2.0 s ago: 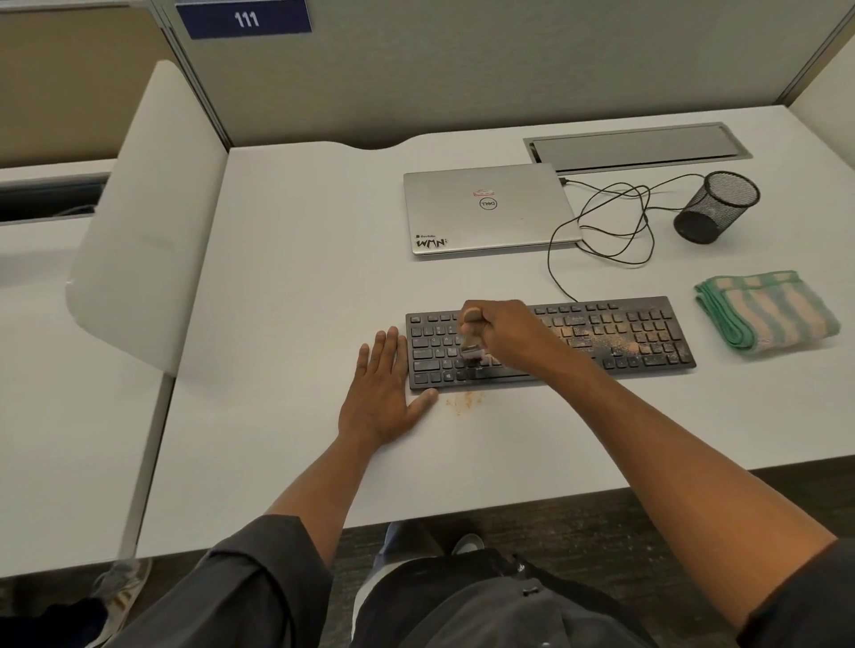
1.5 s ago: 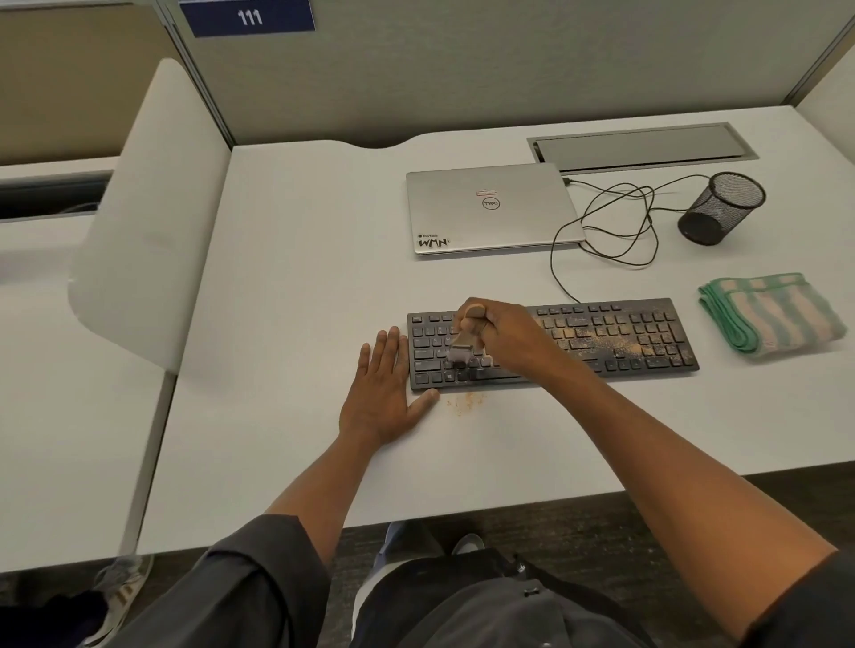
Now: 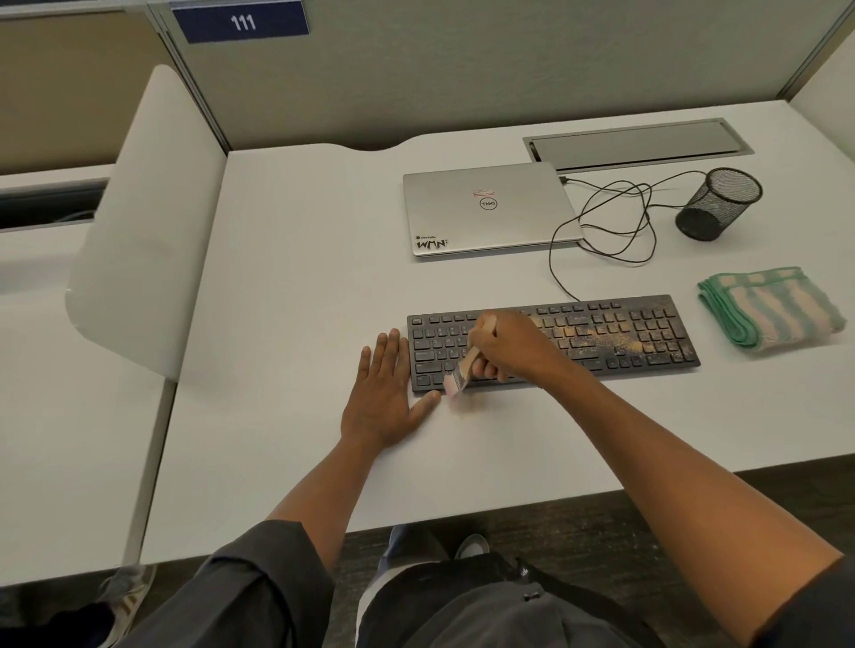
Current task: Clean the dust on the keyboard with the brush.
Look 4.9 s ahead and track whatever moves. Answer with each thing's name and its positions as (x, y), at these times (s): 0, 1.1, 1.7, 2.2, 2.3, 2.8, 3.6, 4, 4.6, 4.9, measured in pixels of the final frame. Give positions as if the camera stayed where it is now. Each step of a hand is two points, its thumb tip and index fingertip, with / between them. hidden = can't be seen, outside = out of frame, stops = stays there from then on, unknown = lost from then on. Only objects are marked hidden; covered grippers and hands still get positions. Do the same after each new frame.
small wooden-handled paintbrush: (464, 370) (462, 362) (485, 360) (482, 378) (486, 369) (479, 374) (503, 356) (509, 352) (492, 334) (494, 348)
right hand: (476, 328)/(472, 342) (469, 330)/(468, 348) (496, 331)/(495, 352) (490, 363)/(490, 377) (496, 351)/(493, 365) (499, 327)/(493, 350) (522, 316)/(512, 332) (526, 313)/(513, 328) (505, 309)/(501, 320) (510, 313)/(503, 329)

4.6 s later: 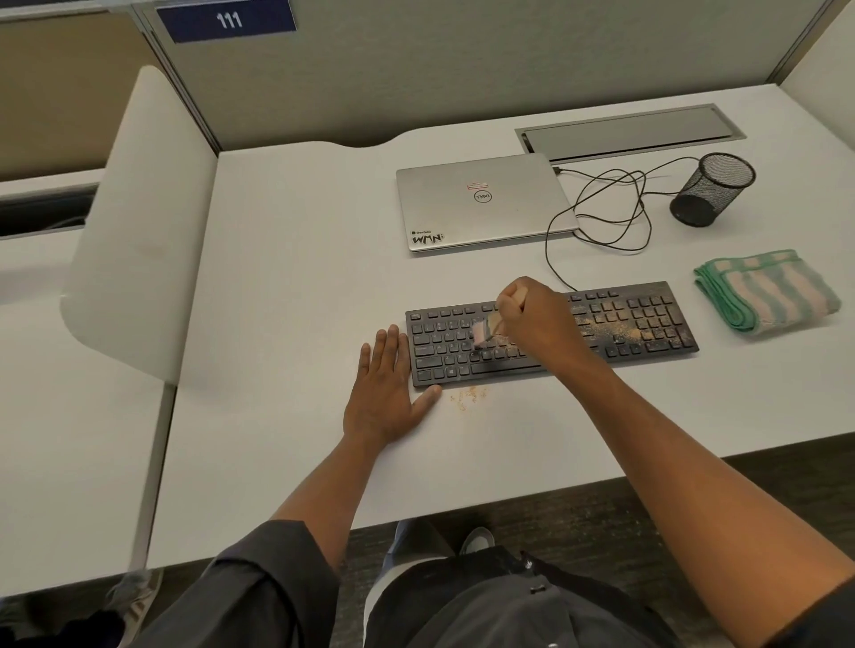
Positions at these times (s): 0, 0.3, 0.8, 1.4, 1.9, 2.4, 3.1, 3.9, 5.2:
small wooden-handled paintbrush: (492, 326) (494, 340) (483, 319) (464, 340) (466, 337) (472, 364) (499, 380) (499, 367) (496, 340)
right hand: (504, 300)/(500, 312) (509, 304)/(502, 321) (493, 289)/(489, 300) (467, 320)/(462, 325) (469, 326)/(470, 339) (489, 356)/(480, 358) (519, 381)/(512, 377) (514, 373)/(510, 368) (500, 338)/(500, 339)

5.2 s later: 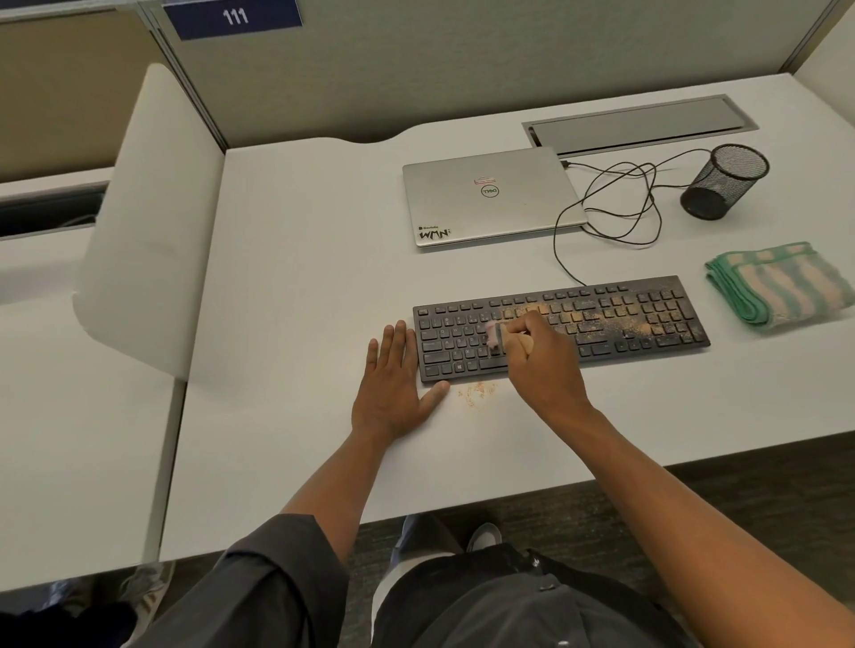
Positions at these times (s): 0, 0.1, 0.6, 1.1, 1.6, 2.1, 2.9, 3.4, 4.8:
small wooden-handled paintbrush: (505, 335) (494, 332) (493, 334) (503, 326) (503, 308) (497, 307) (487, 330) (479, 352) (462, 336)
right hand: (509, 333)/(509, 334) (500, 332)/(501, 332) (503, 334)/(504, 335) (510, 324)/(509, 324) (502, 303)/(505, 304) (505, 300)/(506, 300) (496, 318)/(492, 325) (492, 327)/(484, 333) (474, 333)/(467, 338)

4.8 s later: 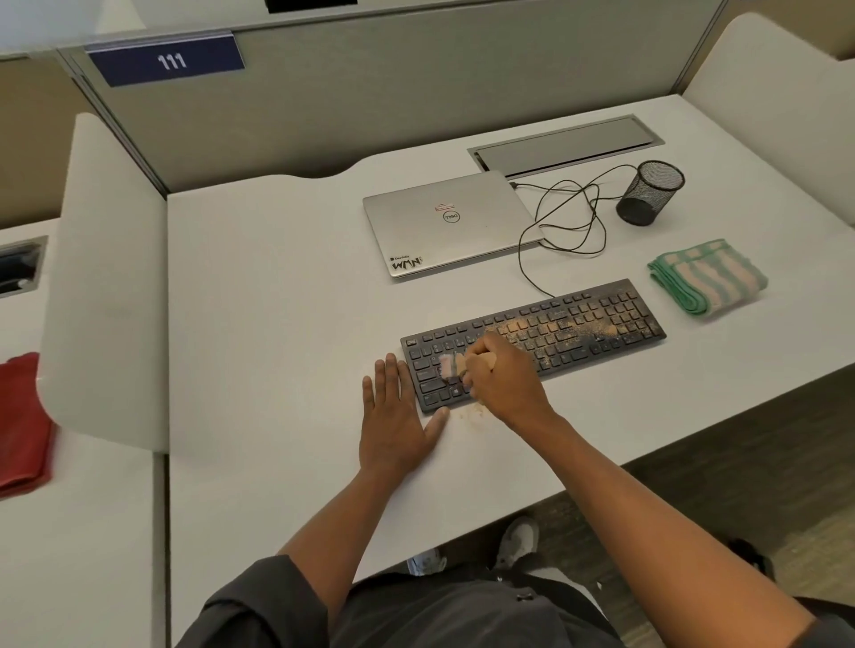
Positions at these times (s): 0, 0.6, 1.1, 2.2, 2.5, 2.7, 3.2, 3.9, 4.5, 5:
small wooden-handled paintbrush: (461, 363) (488, 349) (505, 324) (511, 304) (508, 307) (506, 304) (499, 312) (496, 309) (491, 334) (493, 325)
left hand: (441, 406)/(398, 360) (445, 364)/(418, 331) (453, 346)/(430, 317) stops
right hand: (472, 359)/(466, 364) (497, 343)/(491, 347) (514, 315)/(509, 321) (521, 282)/(514, 294) (521, 288)/(514, 300) (522, 286)/(513, 296) (516, 296)/(509, 306) (507, 296)/(502, 303) (500, 313)/(495, 328) (500, 304)/(495, 311)

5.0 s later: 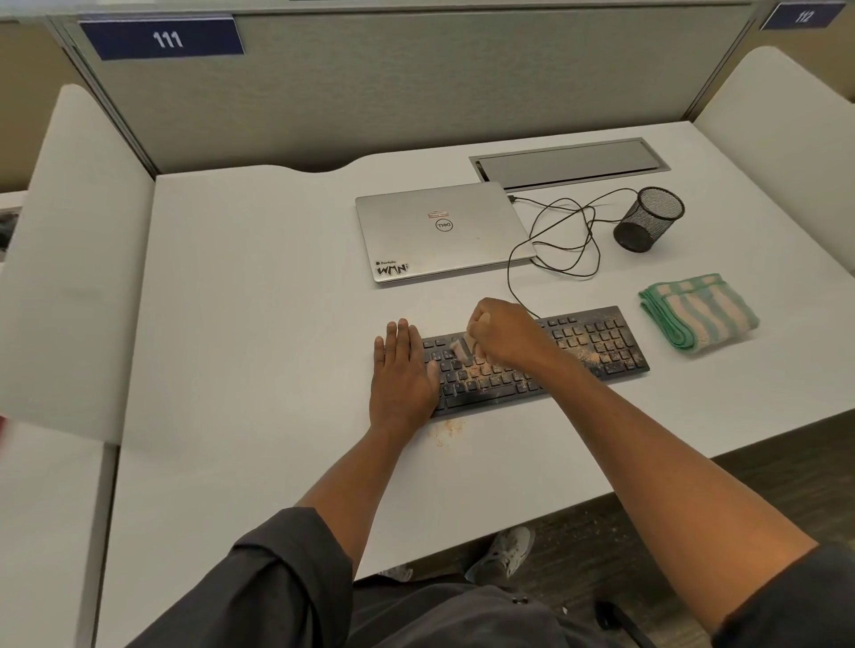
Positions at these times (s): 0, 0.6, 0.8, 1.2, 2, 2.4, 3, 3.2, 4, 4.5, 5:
small wooden-handled paintbrush: (469, 343) (468, 346) (470, 358) (467, 362) (462, 366) (463, 353) (484, 364) (464, 375) (471, 379) (487, 367) (483, 361)
right hand: (479, 322)/(472, 329) (478, 332)/(473, 345) (479, 332)/(475, 349) (473, 337)/(471, 347) (465, 330)/(470, 344) (467, 332)/(469, 346) (486, 345)/(484, 355) (476, 360)/(471, 370) (483, 359)/(481, 388) (502, 352)/(495, 377) (495, 363)/(480, 362)

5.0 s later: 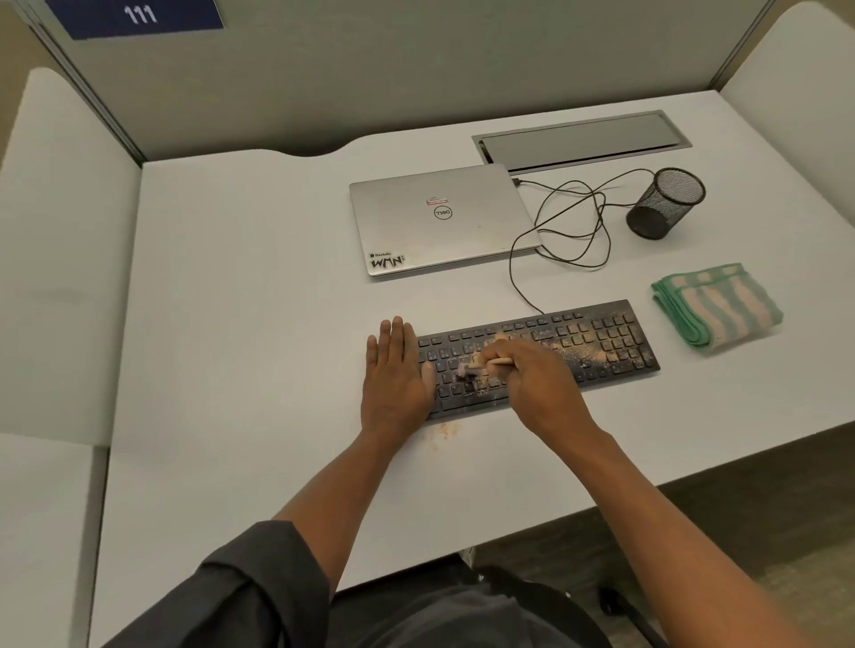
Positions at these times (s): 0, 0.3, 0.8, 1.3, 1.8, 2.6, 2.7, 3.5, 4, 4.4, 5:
small wooden-handled paintbrush: (478, 366) (483, 367) (495, 355) (477, 348) (461, 354) (475, 354) (471, 351) (477, 363) (488, 374) (482, 384) (510, 375)
right hand: (491, 367)/(475, 367) (498, 362)/(481, 366) (503, 346)/(490, 352) (488, 338)/(476, 345) (481, 342)/(468, 348) (493, 316)/(485, 327) (490, 316)/(482, 326) (491, 322)/(485, 335) (507, 339)/(498, 351) (499, 367)/(487, 374) (528, 355)/(516, 357)

